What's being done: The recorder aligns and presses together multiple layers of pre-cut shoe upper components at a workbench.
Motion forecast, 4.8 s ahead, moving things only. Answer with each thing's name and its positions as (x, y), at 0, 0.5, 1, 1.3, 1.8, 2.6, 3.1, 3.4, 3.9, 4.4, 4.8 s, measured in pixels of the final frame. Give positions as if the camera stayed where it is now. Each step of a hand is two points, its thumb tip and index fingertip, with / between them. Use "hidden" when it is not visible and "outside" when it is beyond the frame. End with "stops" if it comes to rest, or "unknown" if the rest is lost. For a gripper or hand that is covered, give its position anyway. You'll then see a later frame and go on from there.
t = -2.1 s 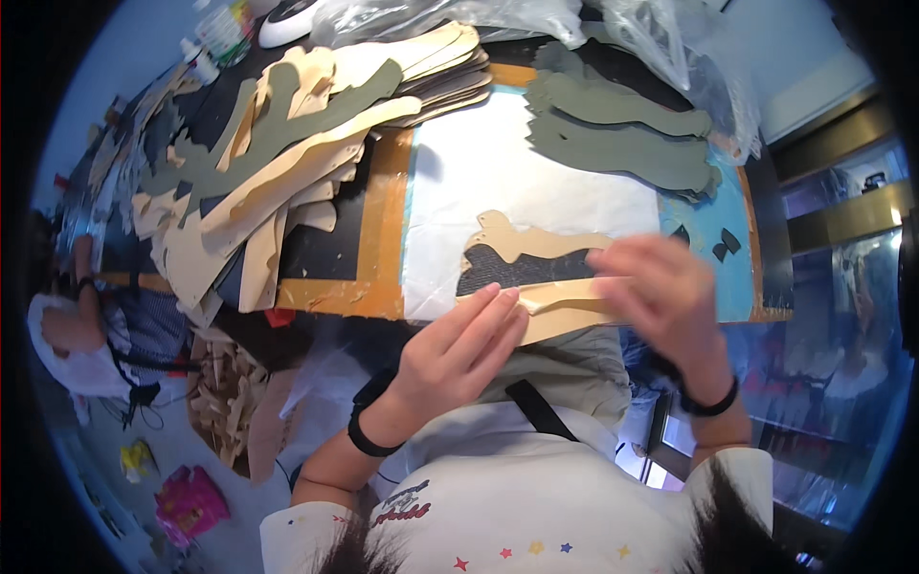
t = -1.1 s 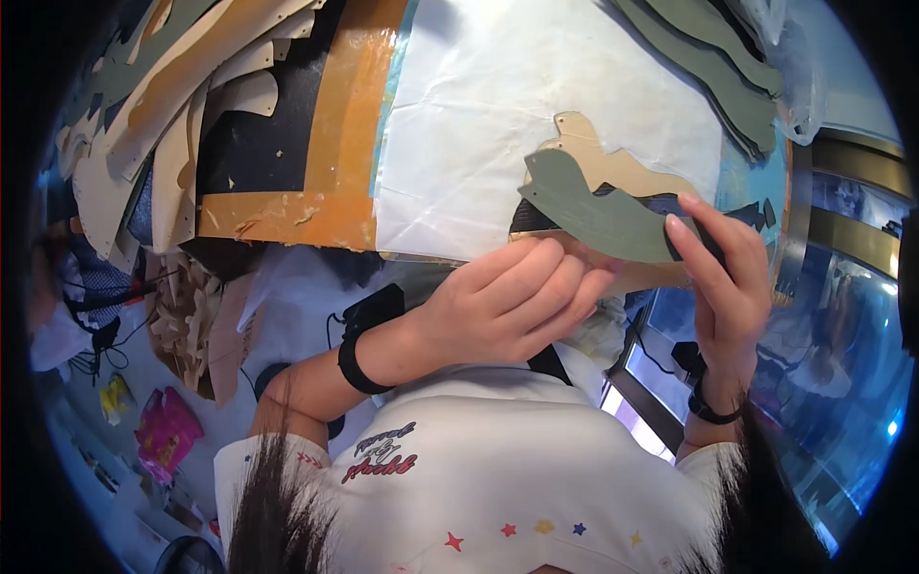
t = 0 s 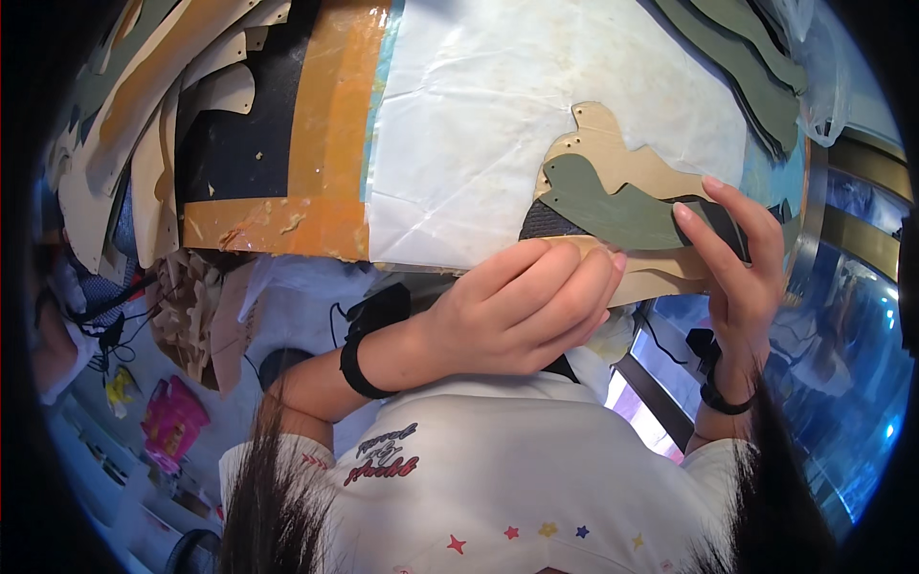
black shoe panel with tan peel-off backing: (632, 261) (630, 262) (627, 261) (629, 260) (648, 255) (662, 256) (667, 274) (675, 265) (656, 256) (711, 264) (713, 263)
wavy olive green overlay strip: (646, 222) (646, 221) (644, 220) (647, 218) (652, 215) (649, 216) (684, 220) (663, 216) (661, 220) (648, 212) (647, 207)
left hand: (593, 298)/(611, 264) (588, 293)/(612, 262) (581, 283)/(613, 263) (580, 282)/(607, 268) (589, 284)/(591, 287) (605, 299)/(637, 268) (614, 261)/(686, 236) (599, 265)/(666, 233) (596, 259)/(677, 251) (660, 282)/(691, 252) (654, 279)/(692, 246)
right hand: (699, 253)/(680, 206) (691, 257)/(676, 207) (686, 254)/(671, 207) (685, 254)/(672, 207) (681, 248)/(672, 211) (676, 241)/(688, 206) (719, 250)/(749, 205) (724, 213)/(745, 215) (718, 217)/(741, 218) (724, 216)/(743, 217) (746, 224)/(756, 213)

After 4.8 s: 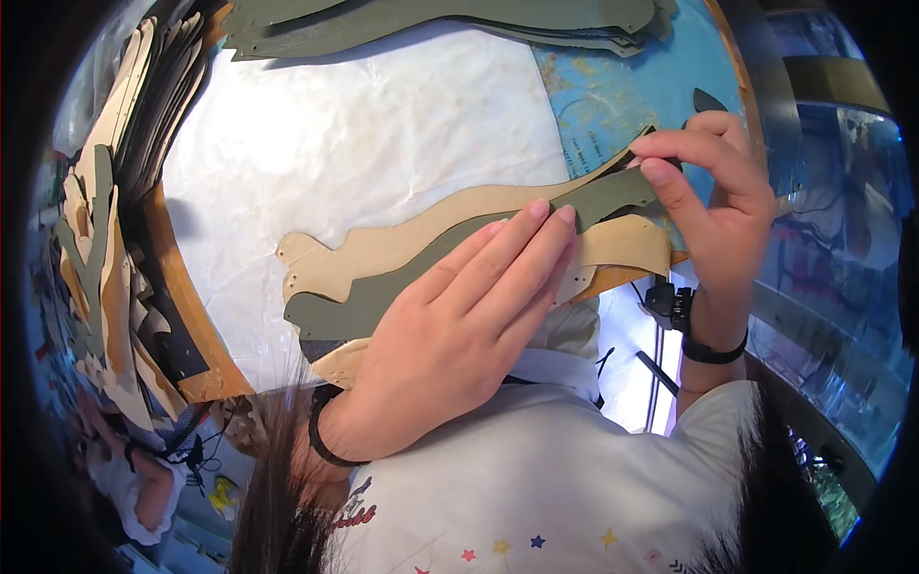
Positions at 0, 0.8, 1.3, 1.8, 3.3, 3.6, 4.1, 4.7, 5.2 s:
black shoe panel with tan peel-off backing: (596, 247) (593, 252) (592, 252) (592, 253) hidden (99, 262) stops
wavy olive green overlay strip: (459, 237) (453, 251) (449, 250) (455, 250) hidden (107, 208) stops
black shoe panel with tan peel-off backing: (419, 231) (419, 231) (419, 231) (419, 231) (419, 231) (419, 231) (419, 231) (419, 231) (402, 244)
left hand: (510, 306)/(551, 243) (507, 312)/(544, 246) (492, 306)/(553, 253) (508, 318)/(545, 254) (88, 430)/(71, 429) (153, 400)/(103, 365) (329, 245)/(294, 202) (317, 244)/(304, 207) (304, 242)/(294, 232)
right hand: (632, 168)/(635, 146) (620, 140)/(645, 134) (611, 139)/(636, 133) (650, 176)/(653, 136) (720, 188)/(701, 125) (575, 252)/(594, 171) (434, 251)/(426, 158) (429, 253)/(421, 158) (431, 254)/(418, 161)

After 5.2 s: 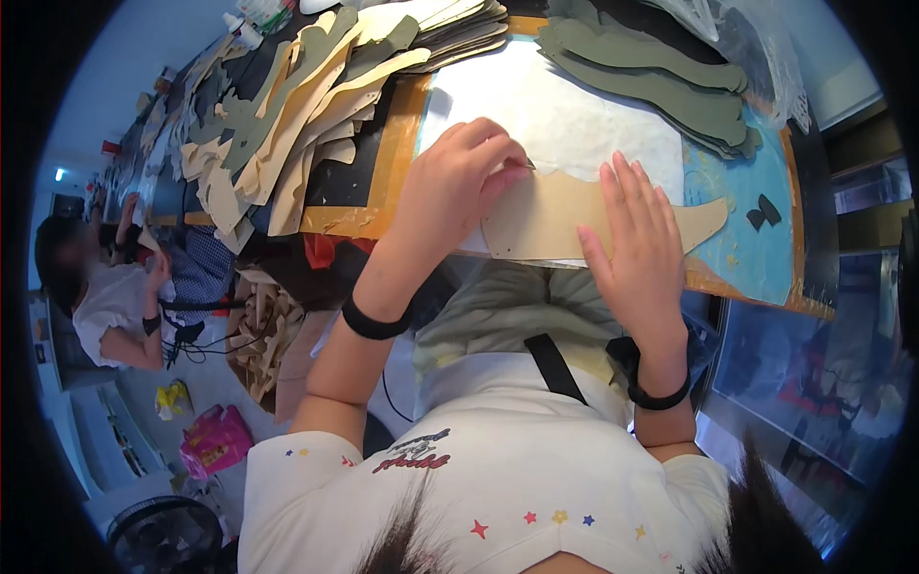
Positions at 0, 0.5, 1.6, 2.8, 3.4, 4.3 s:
black shoe panel with tan peel-off backing: (566, 217) (561, 219) (547, 229) (550, 235) (575, 235) (594, 234)
left hand: (517, 172)/(519, 160) (510, 198)/(518, 178) (512, 206)/(512, 192) (534, 210)/(536, 192) (545, 216)/(548, 194) (565, 223)/(570, 206)
right hand: (583, 229)/(607, 166) (564, 233)/(582, 153) (549, 193)/(545, 177) (562, 209)/(562, 192) (592, 209)/(594, 196) (632, 232)/(630, 217)

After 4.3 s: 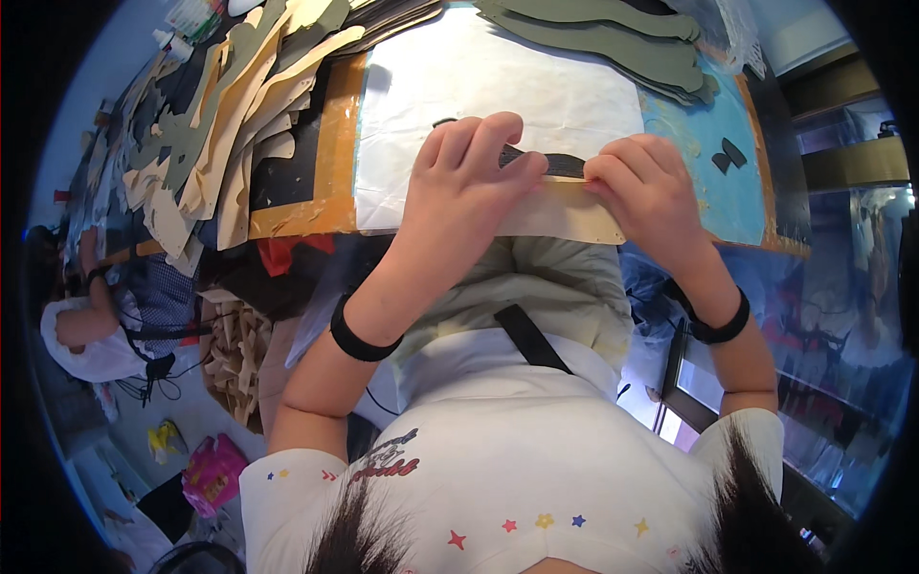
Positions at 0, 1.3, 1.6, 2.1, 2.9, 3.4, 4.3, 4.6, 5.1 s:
black shoe panel with tan peel-off backing: (557, 194) (577, 213) (569, 211) (574, 212) (580, 213) (545, 204) (529, 178) (534, 177) (537, 184)
left hand: (525, 186)/(529, 166) (559, 211)/(557, 180) (550, 213)/(554, 182) (552, 206)/(559, 185) (555, 227)/(569, 220) (544, 247)/(566, 218) (451, 217)/(462, 195) (451, 234)/(468, 203) (488, 236)/(502, 208)
right hand: (596, 187)/(593, 171) (623, 227)/(627, 220) (655, 232)/(650, 239) (674, 268)/(671, 265) (642, 254)/(648, 250) (663, 265)/(659, 234) (543, 240)/(531, 199) (534, 253)/(518, 197) (598, 35)/outside

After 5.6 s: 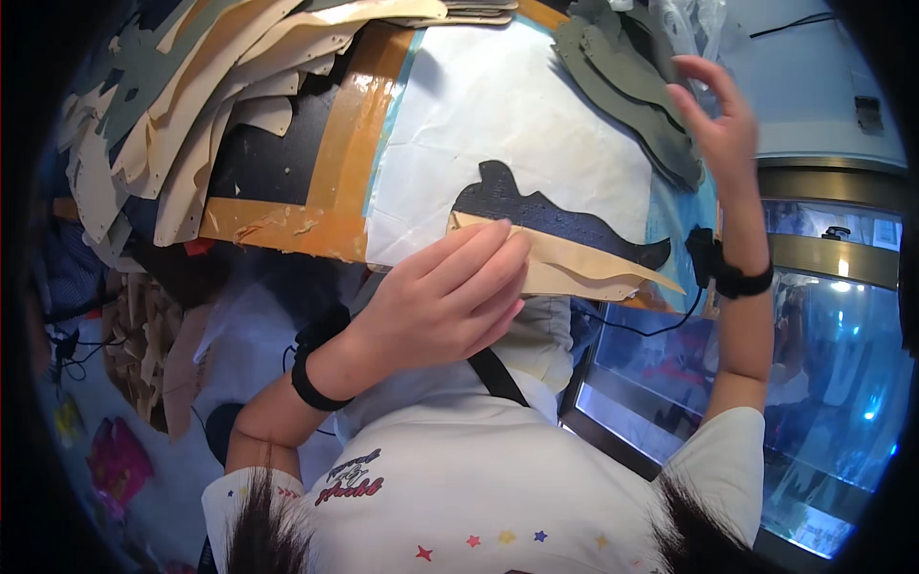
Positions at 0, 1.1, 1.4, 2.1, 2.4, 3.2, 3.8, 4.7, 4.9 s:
black shoe panel with tan peel-off backing: (549, 244) (492, 243) (488, 244) (501, 252) (495, 253) (522, 265) (467, 256) (571, 267) (566, 269)
wavy olive green overlay strip: (646, 69) (548, 234) (543, 235) (534, 229) (532, 227) (543, 235) (545, 229) (565, 235) (565, 238)
left hand: (507, 295)/(524, 261) (498, 284)/(514, 277) (498, 281)/(513, 277) (504, 292)/(529, 257) (496, 294)/(527, 239) (477, 294)/(533, 245) (514, 300)/(576, 249) (534, 285)/(590, 254) (535, 282)/(588, 257)
right hand: (671, 88)/(677, 61) (571, 269)/(551, 228) (569, 269)/(548, 227) (565, 267)/(544, 226) (570, 260)/(551, 215) (590, 269)/(589, 223) (583, 256)/(597, 207) (619, 287)/(620, 246) (617, 290)/(619, 249)

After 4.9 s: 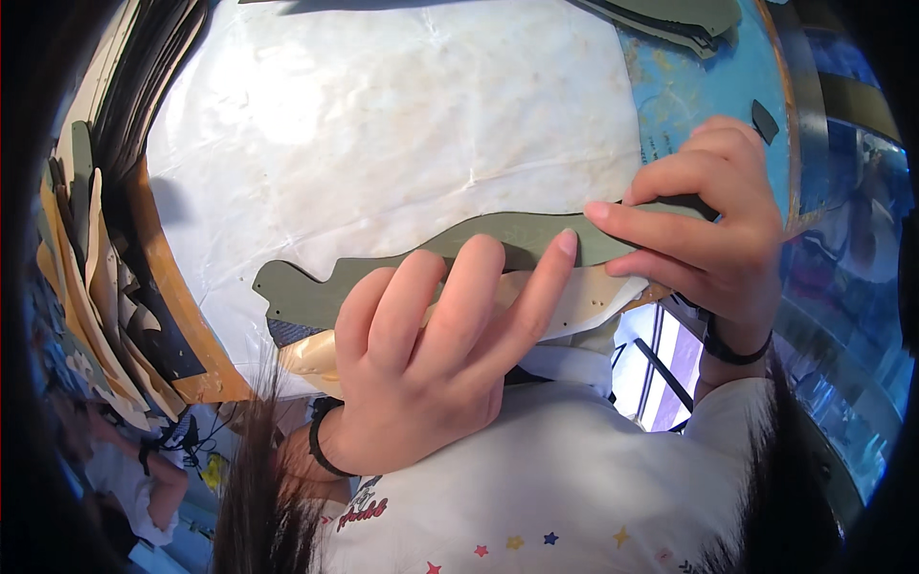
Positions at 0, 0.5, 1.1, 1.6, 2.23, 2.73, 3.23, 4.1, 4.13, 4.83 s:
black shoe panel with tan peel-off backing: (510, 283) (528, 280) (396, 334) (392, 335) (386, 335) (408, 301) (442, 304) (455, 270) (454, 271) (445, 276)
wavy olive green overlay strip: (495, 230) (485, 226) (496, 224) (495, 227) (497, 220) (465, 234) (491, 225) (482, 200) stops
small dark patch: (751, 143) (751, 143) (751, 143) (751, 143) (751, 143) (751, 143) (730, 139) (691, 133) (690, 134) (679, 189)
left hand: (467, 316)/(546, 248) (478, 305)/(561, 247) (554, 276)/(627, 226) (543, 273)/(616, 223) (541, 277)/(617, 219) (471, 339)/(525, 303) (585, 301)/(651, 277) (598, 267)/(657, 223) (598, 267)/(658, 225) (602, 267)/(668, 228)
right hand: (614, 283)/(604, 212) (612, 272)/(602, 187) (687, 179)/(705, 122) (669, 165)/(684, 118) (707, 157)/(742, 105) (652, 276)/(677, 137) (679, 173)/(682, 108) (664, 151)/(668, 110) (664, 153)/(667, 110) (667, 187)/(660, 111)

